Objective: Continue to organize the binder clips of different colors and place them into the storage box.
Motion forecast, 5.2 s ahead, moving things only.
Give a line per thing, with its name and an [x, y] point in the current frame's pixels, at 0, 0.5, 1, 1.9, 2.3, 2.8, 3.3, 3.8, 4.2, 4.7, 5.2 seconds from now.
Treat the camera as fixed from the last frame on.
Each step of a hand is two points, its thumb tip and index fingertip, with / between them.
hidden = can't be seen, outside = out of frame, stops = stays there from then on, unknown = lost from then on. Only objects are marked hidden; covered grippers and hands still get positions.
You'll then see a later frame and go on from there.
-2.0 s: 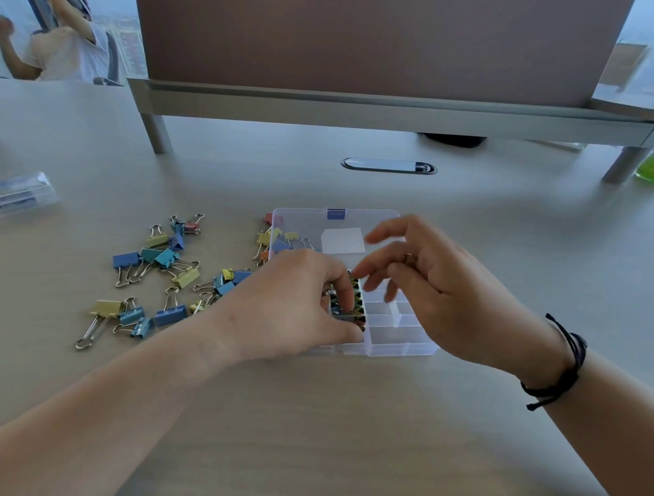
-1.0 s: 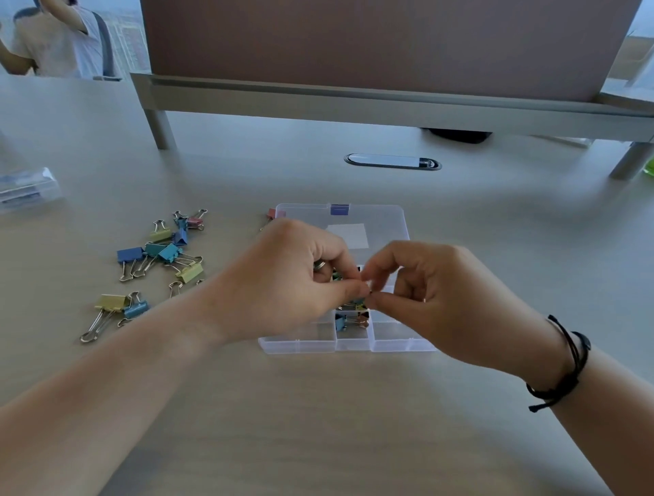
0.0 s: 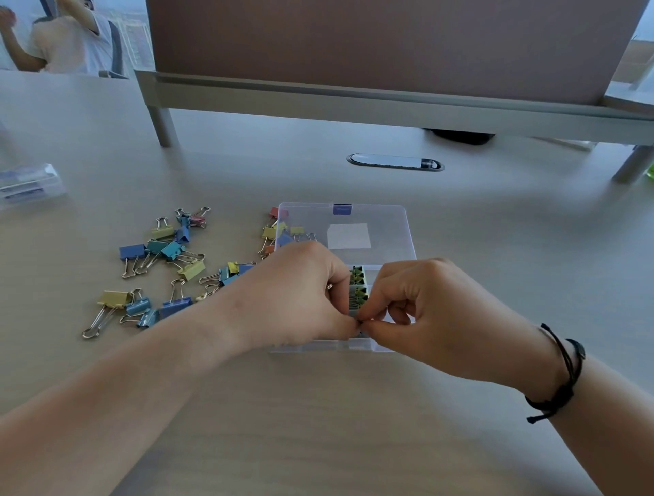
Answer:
small green binder clip: hidden [335, 275] hidden hidden [322, 275] [341, 278] [362, 280] [369, 272] [381, 288] [381, 306] [377, 314]
left hand: [364, 326]/[342, 324] [387, 312]/[367, 271] [380, 269]/[379, 273] [354, 329]/[343, 324] [344, 303]/[359, 271] [342, 302]/[379, 273] [343, 302]/[382, 266] [354, 258]/[377, 270] [310, 263]/[339, 283] [355, 327]/[345, 330] [351, 327]/[348, 330]
right hand: [365, 327]/[358, 330] [369, 274]/[346, 265] [365, 276]/[376, 290] [365, 330]/[373, 340] [356, 321]/[363, 314] [354, 295]/[350, 279] [363, 292]/[370, 296] [371, 280]/[369, 265] [383, 293]/[379, 285] [379, 310]/[384, 306] [379, 319]/[381, 315]

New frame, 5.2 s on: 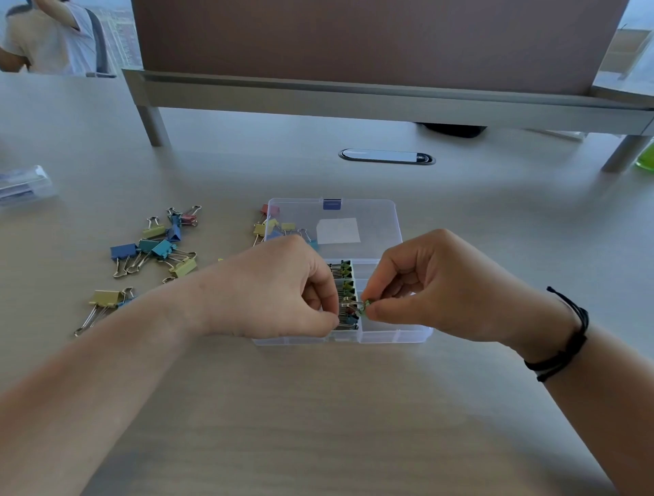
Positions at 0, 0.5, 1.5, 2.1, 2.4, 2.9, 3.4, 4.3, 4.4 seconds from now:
small green binder clip: [364, 306] [346, 320] hidden hidden hidden hidden hidden hidden hidden
left hand: [340, 320]/[337, 323] [335, 313]/[335, 316] [325, 289]/[336, 290] [314, 203]/[323, 222] [298, 217]/[305, 219] [174, 192]/[190, 184] [158, 185]/[175, 182] [172, 213]/[179, 212] [174, 215]/[179, 213]
right hand: [366, 311]/[368, 307] [357, 327]/[350, 321] [350, 328]/[330, 329] [294, 258]/[290, 257] [285, 241]/[289, 236] [254, 228]/[255, 207] [195, 203]/[181, 189] [181, 224]/[169, 212] [183, 222]/[167, 213]

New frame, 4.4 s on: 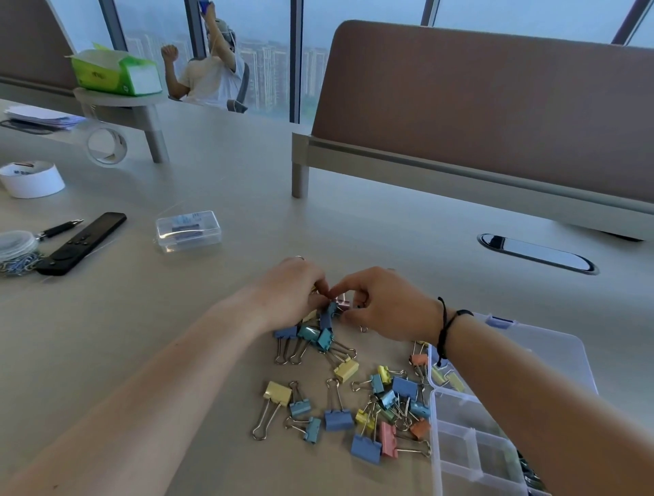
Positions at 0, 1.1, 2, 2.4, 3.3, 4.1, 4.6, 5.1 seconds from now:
small blue binder clip: [334, 307] [333, 296] [387, 344] [411, 358] [500, 410] [504, 435] [507, 452] [497, 450]
small teal binder clip: hidden hidden hidden [371, 347] [380, 331] [466, 408] [466, 413] [451, 398]
left hand: [327, 294]/[329, 289] [312, 280]/[326, 276] [346, 322]/[361, 328] [397, 364]/[393, 365] [410, 346]/[399, 348] [514, 440]/[498, 439] [508, 436]/[499, 431] [490, 414]/[477, 410]
right hand: [341, 309]/[325, 293] [335, 298]/[337, 297] [377, 355]/[379, 343] [401, 372]/[400, 359] [503, 421]/[509, 408] [499, 448]/[505, 452] [521, 444]/[538, 449] [515, 447]/[513, 450]

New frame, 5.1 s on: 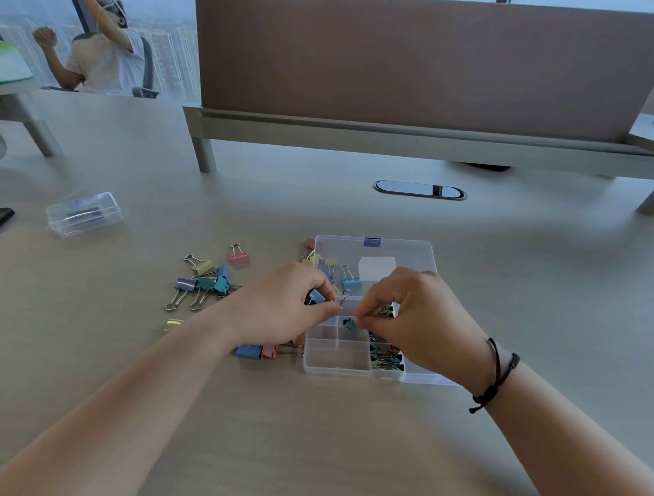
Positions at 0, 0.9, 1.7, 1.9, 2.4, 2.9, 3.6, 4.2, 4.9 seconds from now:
small yellow binder clip: hidden hidden [337, 305] [336, 305] [336, 308] [337, 306] [342, 303] [351, 300] [363, 296]
small teal binder clip: [316, 297] [314, 297] [320, 302] [322, 301] [324, 302] [323, 300] [322, 301] [321, 293] [312, 278]
left hand: [343, 300]/[339, 302] [343, 300]/[338, 303] [351, 311]/[350, 314] [352, 312]/[350, 312] [354, 313]/[349, 312] [355, 311]/[351, 309] [353, 307]/[354, 309] [355, 296]/[356, 300] [352, 274]/[354, 276]
right hand: [361, 319]/[356, 319] [351, 309]/[347, 313] [345, 313]/[349, 316] [344, 314]/[351, 318] [345, 319]/[360, 326] [353, 312]/[357, 322] [362, 312]/[362, 311] [352, 305]/[355, 290] [361, 297]/[367, 287]

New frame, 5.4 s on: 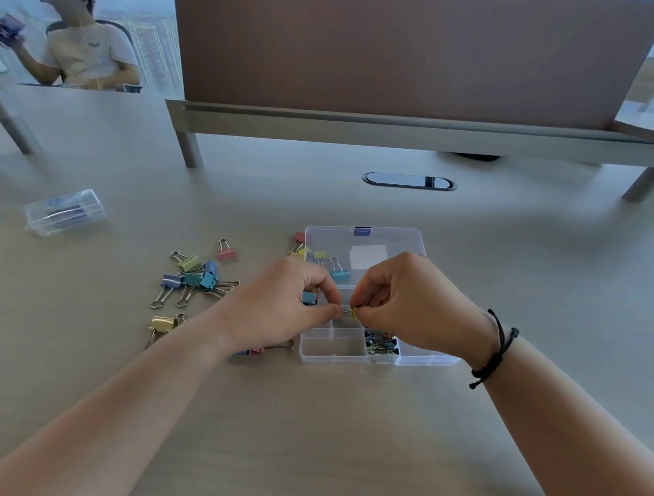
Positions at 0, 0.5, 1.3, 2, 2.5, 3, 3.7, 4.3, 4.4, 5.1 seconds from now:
small teal binder clip: [309, 299] [315, 299] [327, 277] [346, 304] [343, 311] [339, 312] [339, 316] hidden hidden hidden
small mint green binder clip: hidden hidden hidden hidden hidden hidden [318, 276] [345, 309] [346, 317] [342, 319]
left hand: [347, 306]/[340, 306] [348, 312]/[341, 299] [324, 246]/[332, 259] [345, 303]/[345, 299] [343, 313]/[343, 310] [343, 292]/[338, 294] [336, 280]/[354, 243] [345, 294]/[342, 290] [348, 304]/[343, 298] [349, 311]/[347, 308]
right hand: [362, 310]/[350, 308] [351, 306]/[344, 313] [320, 292]/[333, 283] [359, 309]/[350, 307] [351, 309]/[343, 314] [345, 315]/[345, 315] [330, 283]/[334, 284] [355, 310]/[348, 309] [355, 313]/[346, 313] [347, 295]/[349, 307]

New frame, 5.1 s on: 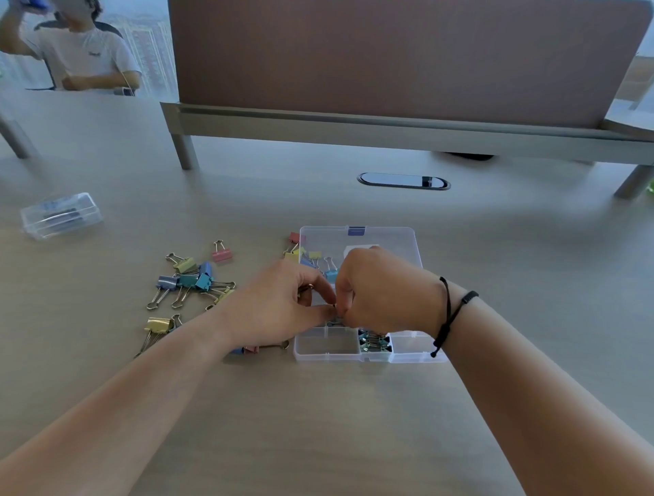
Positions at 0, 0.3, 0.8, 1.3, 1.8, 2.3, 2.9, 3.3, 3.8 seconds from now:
small light green binder clip: hidden hidden hidden hidden hidden hidden [343, 312] [340, 322] [337, 325]
left hand: [343, 310]/[340, 307] [348, 317]/[337, 304] [349, 314]/[335, 304] [343, 317]/[336, 303] [342, 314]/[338, 302] [322, 291]/[341, 262] [339, 316]/[341, 306] [334, 320]/[338, 314] [327, 325]/[340, 324]
right hand: [341, 294]/[343, 305] [340, 307]/[349, 313] [345, 325]/[347, 335] [349, 313]/[377, 337] [359, 305]/[348, 319] [327, 281]/[318, 280] [356, 299]/[355, 303] [348, 310]/[346, 315] [344, 323]/[338, 322]

